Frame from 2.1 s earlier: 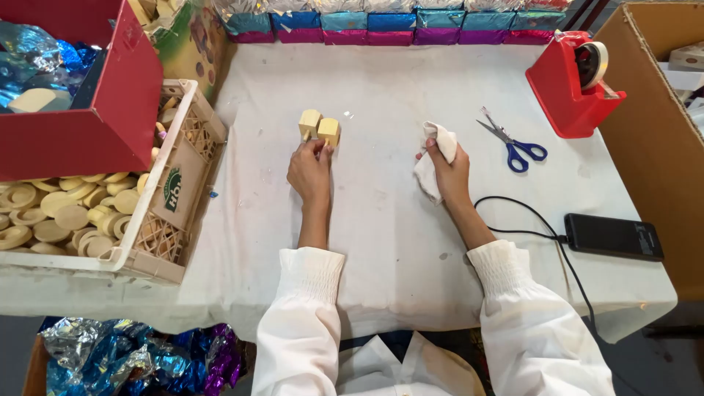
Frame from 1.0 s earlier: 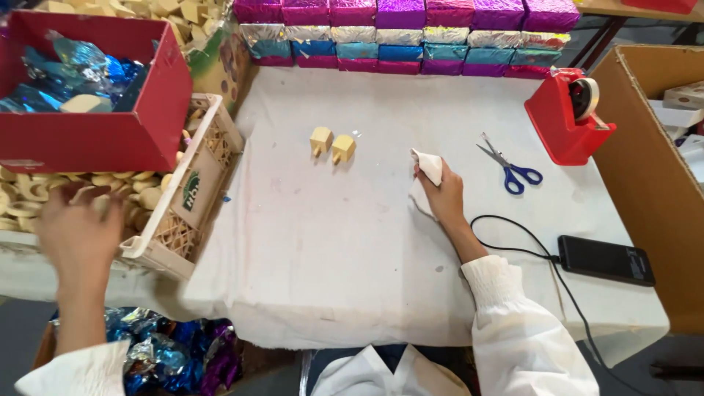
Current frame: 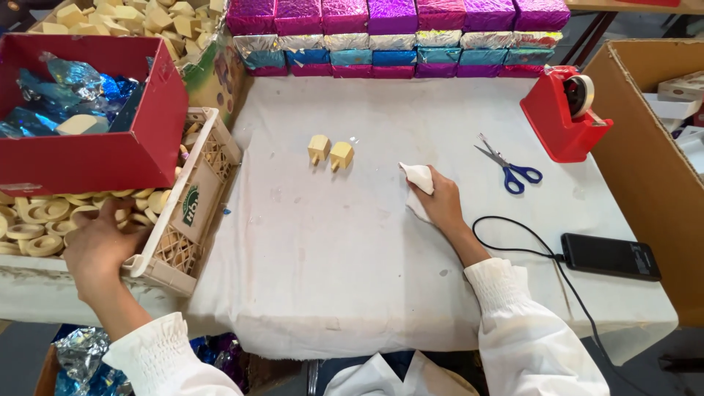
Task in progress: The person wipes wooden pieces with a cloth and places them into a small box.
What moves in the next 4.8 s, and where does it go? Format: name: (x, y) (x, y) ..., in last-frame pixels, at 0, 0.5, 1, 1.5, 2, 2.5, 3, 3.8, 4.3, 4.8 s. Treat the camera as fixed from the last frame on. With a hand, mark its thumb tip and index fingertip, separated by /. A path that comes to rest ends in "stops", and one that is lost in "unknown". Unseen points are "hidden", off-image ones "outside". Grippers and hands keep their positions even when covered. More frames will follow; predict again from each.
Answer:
white cloth: (417, 184) (415, 185) (414, 185) (412, 183) (419, 179) (433, 176) (421, 182) (422, 181) (425, 180) (435, 176)
round wooden disc: hidden hidden hidden (108, 204) (274, 177) (399, 190) (400, 188) (402, 185) (401, 182) (412, 175)
round wooden disc: hidden hidden hidden (112, 215) (273, 191) (401, 198) (402, 194) (404, 191) (405, 188) (414, 182)
left hand: (154, 229)/(119, 205) (147, 220)/(106, 208) (145, 222)/(110, 200) (125, 210)/(82, 182) (288, 186)/(255, 181) (402, 199)/(396, 164) (408, 198)/(388, 164) (396, 183)/(398, 180) (365, 165)/(364, 166) (255, 180)/(251, 179)
right hand: (408, 181)/(416, 171) (407, 182)/(413, 173) (406, 183)/(413, 175) (406, 182)/(412, 174) (409, 178)/(413, 168) (425, 168)/(428, 162) (414, 174)/(407, 177) (406, 184)/(407, 174) (410, 179)/(410, 172) (419, 170)/(421, 166)

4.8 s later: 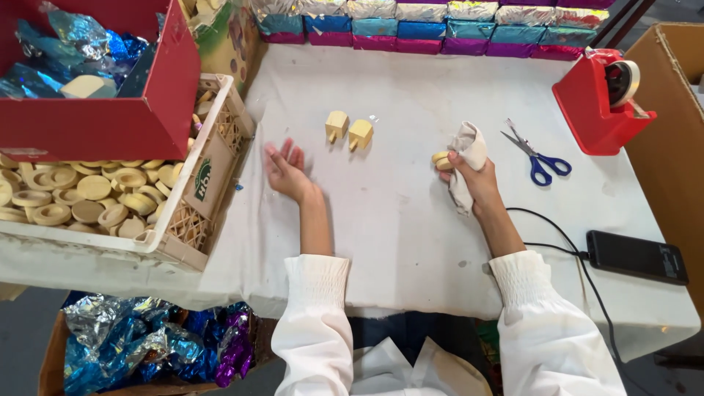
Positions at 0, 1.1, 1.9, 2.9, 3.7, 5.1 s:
white cloth: (466, 160) (462, 161) (465, 158) (445, 169) stops
round wooden disc: (441, 157) (436, 160) (415, 162) (426, 165) (428, 175) (426, 169)
left hand: (272, 151)/(267, 150) (360, 129)/(360, 123) (425, 176)/(413, 149) (427, 180)/(420, 146) (430, 186)/(424, 150) (425, 182)/(423, 157)
right hand: (451, 153)/(451, 148) (446, 155)/(444, 151) (462, 148)/(473, 134) (439, 164)/(434, 154) (440, 163)/(438, 151) (436, 165)/(432, 159)

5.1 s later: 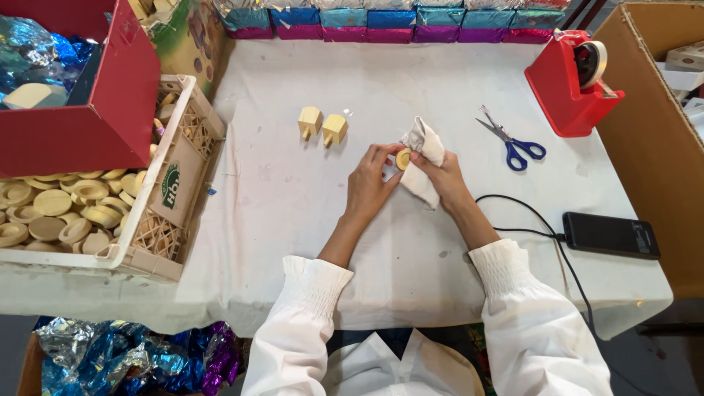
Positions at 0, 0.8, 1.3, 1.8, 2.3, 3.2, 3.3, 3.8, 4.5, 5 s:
white cloth: (422, 161) (426, 163) (417, 164) (430, 156) (421, 166) (415, 164) (406, 167) (418, 171) stops
right hand: (413, 155)/(409, 150) (419, 150)/(412, 154) (409, 158)/(403, 155) (445, 139)/(441, 131) (411, 155)/(414, 146) (415, 149)/(408, 143) (398, 167)/(396, 149) (404, 159)/(404, 154) (421, 149)/(415, 157) (409, 158)/(408, 154)

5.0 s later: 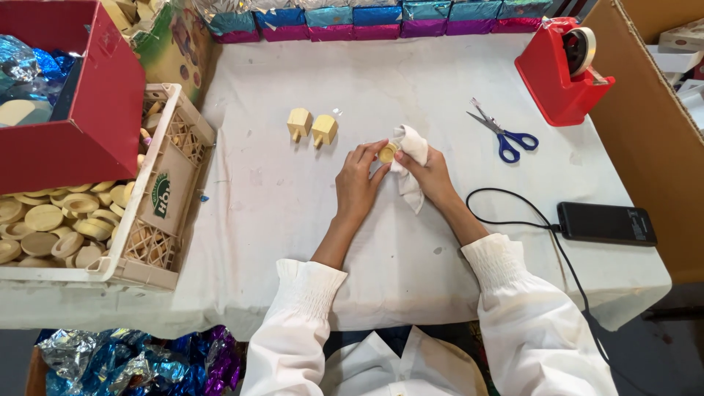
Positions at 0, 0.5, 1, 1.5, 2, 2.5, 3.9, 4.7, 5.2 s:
left hand: (390, 166)/(386, 140) (394, 165)/(388, 140) (392, 160)/(378, 138) (393, 161)/(384, 131) (394, 161)/(380, 134) (395, 166)/(387, 135) (387, 174)/(379, 135) (386, 170)/(381, 142) (397, 178)/(382, 143)
right hand: (398, 153)/(398, 149) (402, 153)/(397, 151) (397, 154)/(393, 150) (415, 143)/(400, 151) (399, 149)/(394, 149) (390, 159)/(387, 158) (403, 150)/(393, 147) (396, 154)/(393, 141) (405, 148)/(397, 147)

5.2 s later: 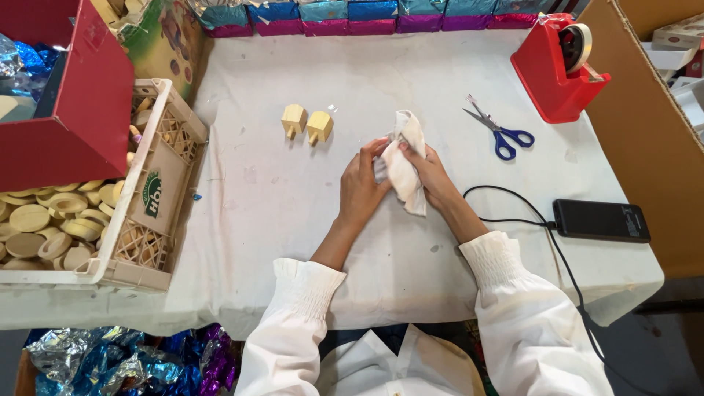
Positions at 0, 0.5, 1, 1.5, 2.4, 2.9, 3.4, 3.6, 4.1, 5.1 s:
white cloth: (405, 164) (406, 165) (406, 163) (408, 162) (406, 162) (403, 164) (407, 162) (408, 158) (462, 125) (416, 159)
round wooden disc: hidden hidden hidden (391, 152) (390, 154) (389, 155) (376, 153) (371, 153) (358, 151) (361, 153)
round wooden disc: (419, 150) (419, 150) (419, 150) (419, 150) (419, 150) (419, 150) (419, 150) (419, 150) (419, 150) (398, 156)
left hand: (395, 175)/(380, 139) (392, 176)/(389, 143) (388, 166)/(381, 142) (389, 166)/(377, 136) (388, 170)/(385, 143) (388, 169)/(378, 139) (393, 175)/(390, 145) (395, 173)/(391, 148) (363, 155)/(340, 131) (398, 169)/(391, 143)
right hand: (403, 144)/(394, 143) (405, 144)/(397, 145) (396, 155)/(396, 144) (397, 157)/(394, 144) (392, 159)/(394, 142) (399, 153)/(393, 143) (403, 145)/(400, 137) (407, 144)/(409, 132) (463, 118)/(476, 104) (408, 146)/(403, 143)

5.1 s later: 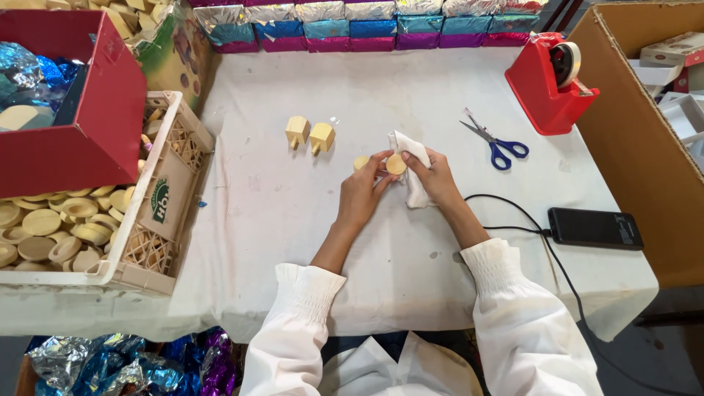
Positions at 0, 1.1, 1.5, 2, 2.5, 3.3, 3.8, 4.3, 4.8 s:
white cloth: (414, 167) (401, 176) (408, 179) (404, 179) stops
left hand: (396, 177)/(389, 152) (392, 177)/(384, 160) (402, 180)/(392, 162) (397, 180)/(386, 168) (397, 177)/(384, 162) (401, 178)/(388, 157) (392, 178)/(380, 165) (395, 181)/(382, 165) (403, 184)/(386, 168)
right hand: (405, 154)/(401, 152) (390, 171)/(390, 152) (405, 152)/(394, 153) (392, 170)/(395, 154) (399, 161)/(392, 149) (404, 160)/(403, 145) (390, 169)/(393, 152) (396, 168)/(394, 158) (399, 160)/(401, 157)

